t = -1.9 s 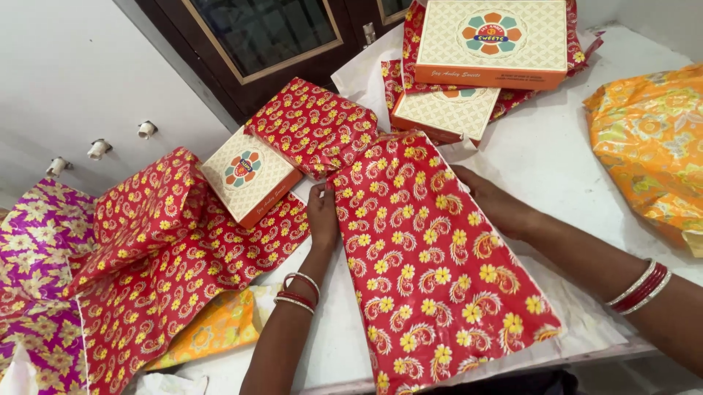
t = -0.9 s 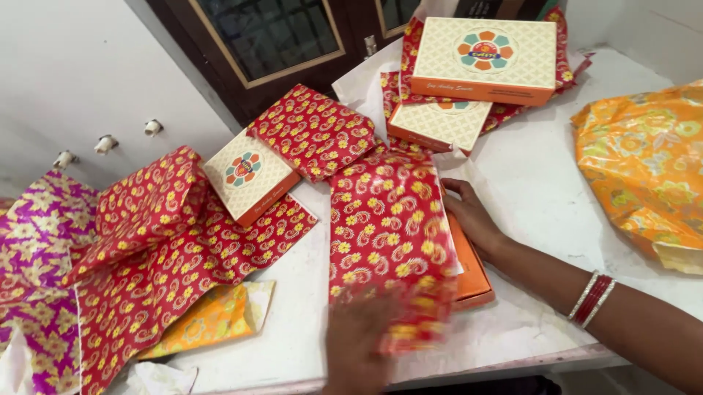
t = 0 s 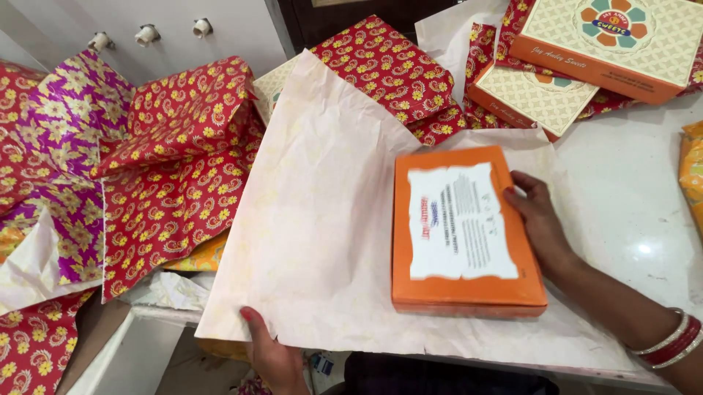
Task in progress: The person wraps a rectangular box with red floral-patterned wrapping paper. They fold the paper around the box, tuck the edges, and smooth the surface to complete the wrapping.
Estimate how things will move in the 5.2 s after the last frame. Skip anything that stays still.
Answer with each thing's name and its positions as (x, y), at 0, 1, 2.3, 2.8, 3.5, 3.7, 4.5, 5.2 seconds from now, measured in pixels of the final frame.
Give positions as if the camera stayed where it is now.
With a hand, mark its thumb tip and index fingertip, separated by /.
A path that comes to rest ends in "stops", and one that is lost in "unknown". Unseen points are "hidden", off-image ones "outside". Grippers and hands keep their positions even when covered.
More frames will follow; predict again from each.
red floral wrapping paper sheet: (368, 236) (363, 244) (365, 245) (367, 241) (482, 233) (481, 232) (467, 234) (464, 225)
orange sweets box with white label: (466, 230) (453, 239) (455, 232) (453, 233) hidden hidden hidden hidden
left hand: (246, 311)/(251, 288) (214, 333)/(231, 287) (230, 334)/(240, 293) (222, 340)/(249, 295) (562, 347)/(560, 279) (583, 345)/(570, 280) (398, 203)/(389, 173) (379, 148)/(383, 141)
right hand: (507, 187)/(510, 172) (486, 208)/(500, 179) (492, 203)/(499, 182) (496, 203)/(501, 182) (553, 159)/(538, 156) (564, 153)/(560, 148) (520, 203)/(515, 208) (526, 214)/(517, 212)

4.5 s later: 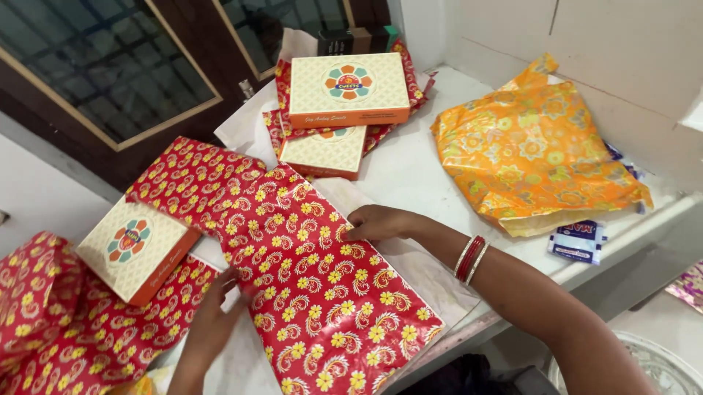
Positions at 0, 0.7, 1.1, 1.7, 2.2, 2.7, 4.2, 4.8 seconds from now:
red floral wrapping paper sheet: (321, 283) (322, 274) (318, 280) (290, 288) (297, 284) (312, 286) (358, 269) (355, 266)
left hand: (249, 290)/(233, 266) (222, 246)/(228, 236) (213, 252)/(228, 250) (176, 267)/(190, 255) (165, 263)/(181, 256) (197, 263)/(203, 268) (252, 257)/(238, 239) (251, 260)/(249, 250)
right hand: (343, 238)/(347, 242) (351, 244)/(350, 244) (334, 242)/(337, 246) (326, 258)/(348, 252) (334, 256)/(354, 252) (350, 252)/(362, 246) (365, 208)/(370, 204) (360, 198)/(356, 194)

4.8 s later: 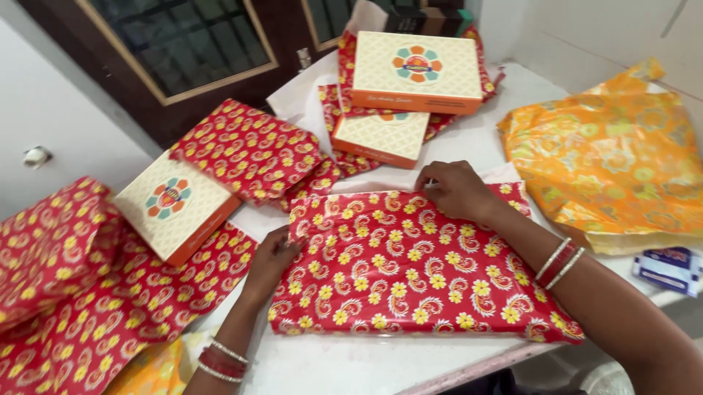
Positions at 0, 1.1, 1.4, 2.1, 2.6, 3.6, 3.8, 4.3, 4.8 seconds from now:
red floral wrapping paper sheet: (409, 263) (349, 228) (347, 233) (369, 228) (347, 230) (371, 252) (371, 259) (359, 260) (352, 257)
orange sweets box with white label: hidden hidden hidden hidden (409, 149) (375, 239) (384, 234) (373, 218) (381, 215)
left hand: (299, 241)/(293, 230) (257, 245)/(252, 226) (268, 254)/(257, 224) (268, 262)/(259, 239) (256, 263)/(254, 245) (244, 271)/(239, 233) (258, 276)/(252, 237) (267, 271)/(269, 262) (263, 268)/(268, 255)
right hand: (424, 191)/(420, 186) (425, 172)/(404, 164) (422, 179)/(409, 171) (529, 83)/(523, 93) (456, 168)/(445, 134) (463, 219)/(452, 194) (456, 220)/(444, 203) (449, 216)/(428, 181) (445, 210)/(432, 175)

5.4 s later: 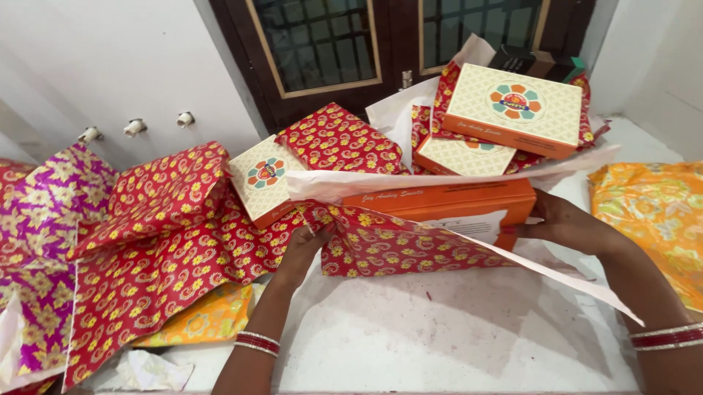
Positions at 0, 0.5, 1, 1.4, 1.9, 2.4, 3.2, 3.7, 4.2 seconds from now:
red floral wrapping paper sheet: (423, 241) (428, 240) (419, 240) (422, 237) (436, 229) (433, 225) (428, 229) (436, 228) (449, 225)
orange sweets box with white label: (442, 216) (434, 206) (431, 211) (429, 204) hidden hidden hidden hidden hidden
left hand: (328, 233)/(336, 230) (322, 225)/(330, 222) (324, 226)/(331, 223) (320, 223)/(326, 216) (313, 215)/(320, 211) (313, 219)/(319, 215) (311, 221)/(308, 208) (304, 216)/(299, 194) (330, 203)/(327, 183)
right hand: (512, 230)/(503, 190) (505, 232)/(495, 190) (574, 174)/(611, 120) (559, 173)/(553, 163) (622, 188)/(547, 141) (615, 206)/(546, 137) (559, 185)/(564, 157) (577, 162)/(577, 145) (590, 156)/(600, 140)

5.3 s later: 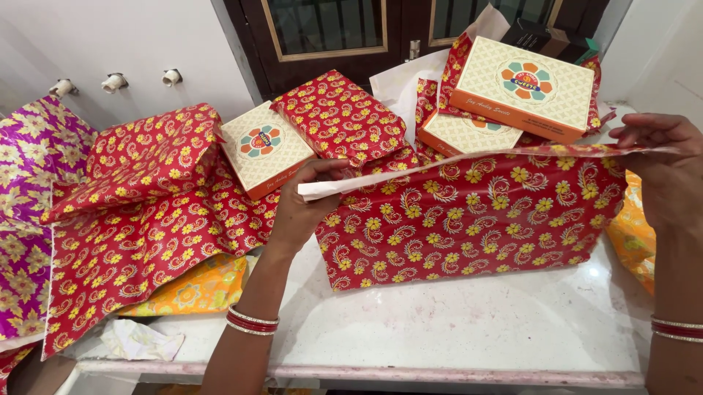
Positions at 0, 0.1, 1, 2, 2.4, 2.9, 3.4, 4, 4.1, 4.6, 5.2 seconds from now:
red floral wrapping paper sheet: (467, 217) (465, 217) (460, 211) (479, 219) (475, 221) (474, 227) (465, 231) (486, 219) (483, 219) (493, 230) (484, 235)
left hand: (343, 197)/(345, 165) (341, 196)/(341, 161) (394, 236)/(414, 225) (461, 235)/(477, 196) (466, 248)/(467, 187) (426, 176)/(426, 136) (392, 137)/(379, 105) (404, 135)/(397, 120) (403, 157)/(398, 142) (401, 253)/(416, 246) (384, 244)/(397, 227)
right hand: (616, 158)/(629, 131) (618, 158)/(631, 132) (621, 165)/(631, 155) (567, 211)/(571, 220) (477, 232)/(486, 201) (471, 246)/(490, 216) (474, 247)/(494, 216) (473, 229)/(490, 196) (474, 227)/(490, 196) (479, 231)/(488, 208) (526, 223)/(524, 216)

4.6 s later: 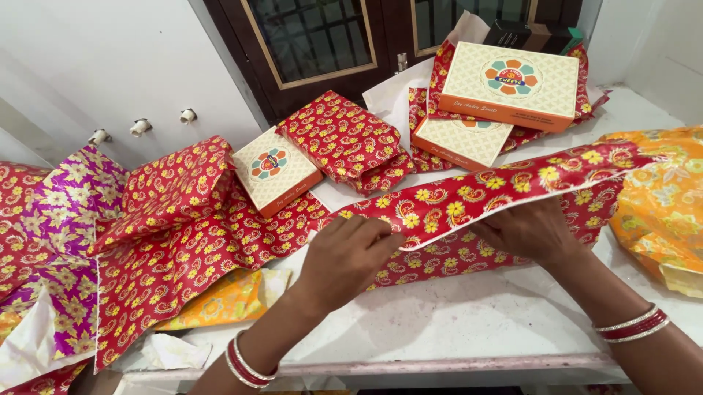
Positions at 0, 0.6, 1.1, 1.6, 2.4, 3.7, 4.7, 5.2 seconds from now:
red floral wrapping paper sheet: (472, 219) (465, 225) (455, 215) (448, 227) (448, 226) (458, 230) (455, 268) (474, 267)
left hand: (386, 248)/(397, 240) (374, 243)/(384, 226) (367, 208)/(369, 198) (365, 216)/(372, 206) (361, 212)/(366, 198) (453, 186)/(448, 165) (457, 227)/(448, 209) (468, 229)/(458, 207)
right hand: (466, 223)/(472, 201) (508, 210)/(503, 204) (512, 187)/(505, 184) (506, 200)/(489, 194) (507, 204)/(489, 195) (502, 206)/(495, 200) (544, 295)/(490, 225) (541, 302)/(516, 255)

